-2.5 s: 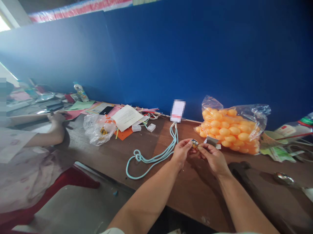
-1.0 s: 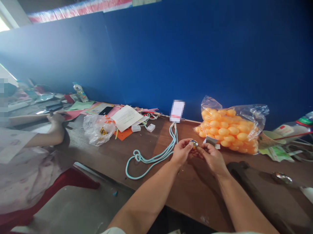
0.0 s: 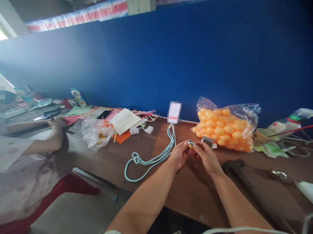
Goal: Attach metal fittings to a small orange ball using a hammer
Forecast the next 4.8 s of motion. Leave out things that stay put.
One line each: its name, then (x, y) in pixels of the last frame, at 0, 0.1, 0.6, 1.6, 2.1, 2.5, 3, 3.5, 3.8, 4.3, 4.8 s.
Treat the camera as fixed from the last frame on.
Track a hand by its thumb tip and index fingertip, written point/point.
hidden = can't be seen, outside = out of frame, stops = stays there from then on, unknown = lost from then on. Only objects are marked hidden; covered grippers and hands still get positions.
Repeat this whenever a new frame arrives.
dark claw hammer: (243, 181) (243, 181) (243, 181) (243, 181) (239, 178) (237, 176) (210, 159) (210, 159) (210, 158) (212, 157) (232, 169)
left hand: (188, 143)/(191, 141) (189, 143)/(191, 141) (188, 142)/(191, 142) (186, 142)/(189, 142) (184, 141)/(188, 141) (186, 142)/(188, 142) (189, 144)/(188, 142) (190, 144)/(190, 143) (189, 144)/(189, 143) (189, 145)/(190, 144) (181, 138)/(189, 142)

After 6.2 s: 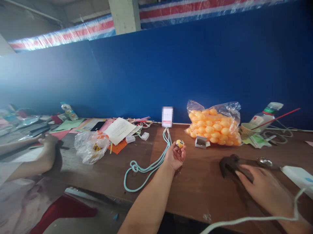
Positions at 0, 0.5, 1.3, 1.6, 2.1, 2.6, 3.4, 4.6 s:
small orange ball with metal fittings: (179, 144) (184, 147) (186, 147) (186, 146) (185, 144) (186, 147) stops
left hand: (177, 142)/(184, 143) (182, 144)/(183, 147) (184, 144)/(184, 146) (182, 144)/(184, 146) (182, 144)/(183, 143) (184, 146)/(184, 145) (183, 144)/(184, 142) (186, 144)/(186, 144)
right hand: (240, 170)/(241, 166) (216, 153)/(214, 151) unknown

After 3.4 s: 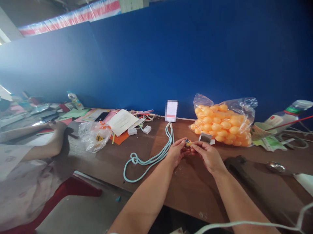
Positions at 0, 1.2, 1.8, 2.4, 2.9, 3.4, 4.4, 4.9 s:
right hand: (193, 145)/(193, 144) (191, 146)/(190, 146) (191, 146)/(191, 147) (191, 146)/(191, 148) (191, 146)/(191, 149) stops

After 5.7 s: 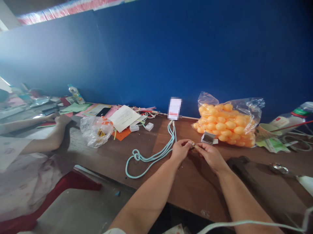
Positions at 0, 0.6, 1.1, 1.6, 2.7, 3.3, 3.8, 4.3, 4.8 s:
right hand: (194, 146)/(193, 148) (195, 145)/(194, 143) (194, 145)/(194, 145) (194, 145)/(194, 148) (194, 146)/(193, 145) (194, 145)/(192, 145) (194, 145)/(194, 145) stops

